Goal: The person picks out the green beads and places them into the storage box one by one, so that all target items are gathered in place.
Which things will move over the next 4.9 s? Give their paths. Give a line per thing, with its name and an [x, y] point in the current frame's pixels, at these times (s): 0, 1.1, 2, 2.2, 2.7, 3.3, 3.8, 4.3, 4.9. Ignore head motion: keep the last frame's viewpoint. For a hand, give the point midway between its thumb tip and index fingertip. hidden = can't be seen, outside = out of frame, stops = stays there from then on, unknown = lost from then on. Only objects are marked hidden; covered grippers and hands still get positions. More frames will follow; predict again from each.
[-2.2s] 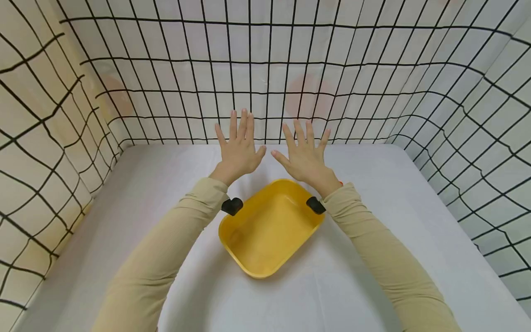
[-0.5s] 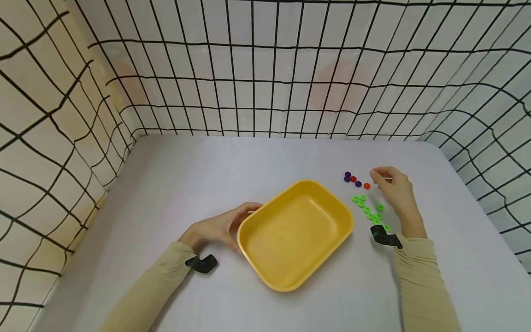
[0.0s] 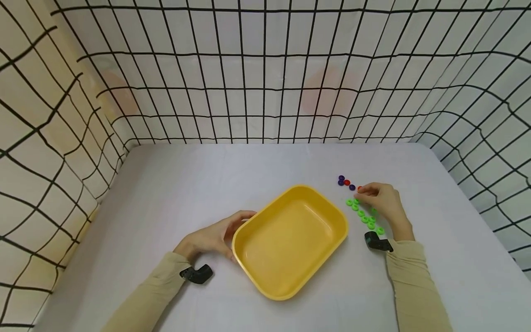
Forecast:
green bead: [355, 201] [355, 191] [251, 246] [252, 251] stops
right hand: [360, 193] [357, 189] [255, 243] [257, 247] [258, 245] [363, 185] [350, 204] [349, 204] [355, 189]

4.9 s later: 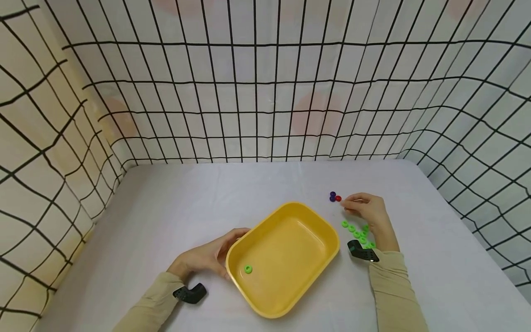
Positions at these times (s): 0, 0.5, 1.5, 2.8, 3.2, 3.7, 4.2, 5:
green bead: [343, 206] [343, 201] [255, 252] [259, 259] stops
right hand: [346, 201] [346, 196] [260, 247] [285, 217] [364, 208] [366, 224] [367, 223] [370, 221]

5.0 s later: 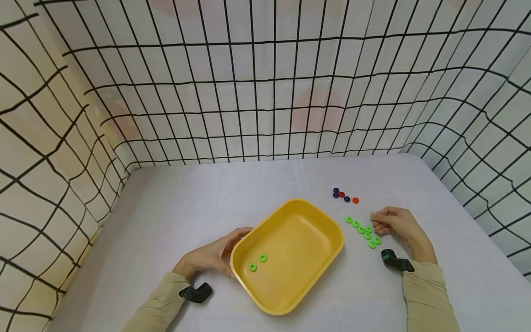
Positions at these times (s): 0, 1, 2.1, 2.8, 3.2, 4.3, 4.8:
green bead: [373, 219] [340, 198] [264, 251] stops
right hand: [374, 216] [346, 198] [267, 249] [271, 244] [274, 227] [347, 216] [350, 218]

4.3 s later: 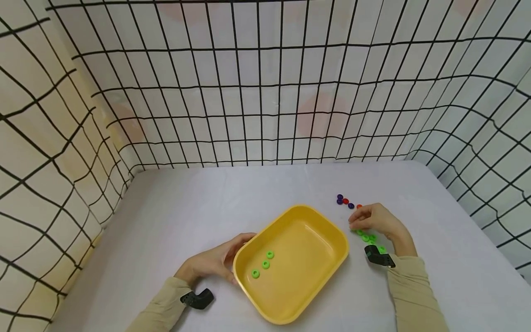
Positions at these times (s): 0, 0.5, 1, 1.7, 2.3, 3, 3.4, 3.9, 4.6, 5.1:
green bead: [352, 228] [352, 228] [354, 228] [352, 227] [353, 206] [284, 215] [273, 258] [274, 264] stops
right hand: [352, 223] [354, 224] [356, 224] [354, 224] [359, 201] [289, 212] [278, 251] [279, 258] [308, 223] [361, 215]

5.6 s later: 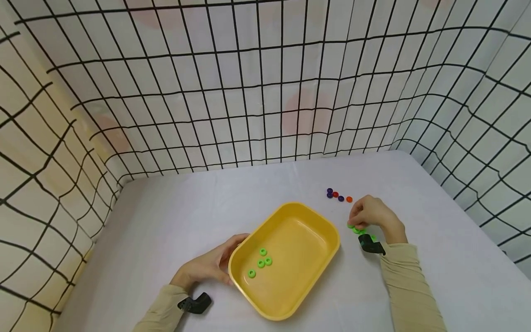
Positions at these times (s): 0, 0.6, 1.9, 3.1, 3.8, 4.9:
green bead: [351, 225] [351, 226] [339, 204] [264, 232] [275, 251] [277, 250]
right hand: [353, 223] [353, 223] [342, 201] [268, 230] [277, 245] [347, 199]

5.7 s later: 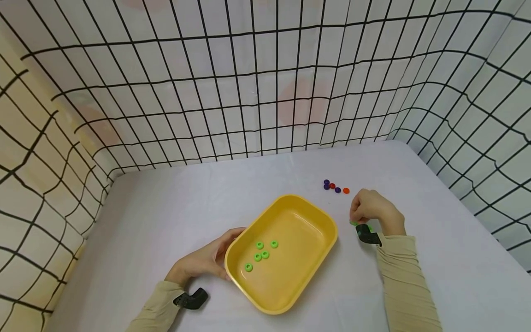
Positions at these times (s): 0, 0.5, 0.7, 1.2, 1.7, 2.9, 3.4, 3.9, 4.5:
green bead: [354, 222] [354, 223] [352, 221] [315, 196] [272, 216] [270, 238] stops
right hand: [355, 220] [353, 220] [353, 216] [318, 193] [275, 214] [275, 234] [320, 195] [364, 209] [362, 216]

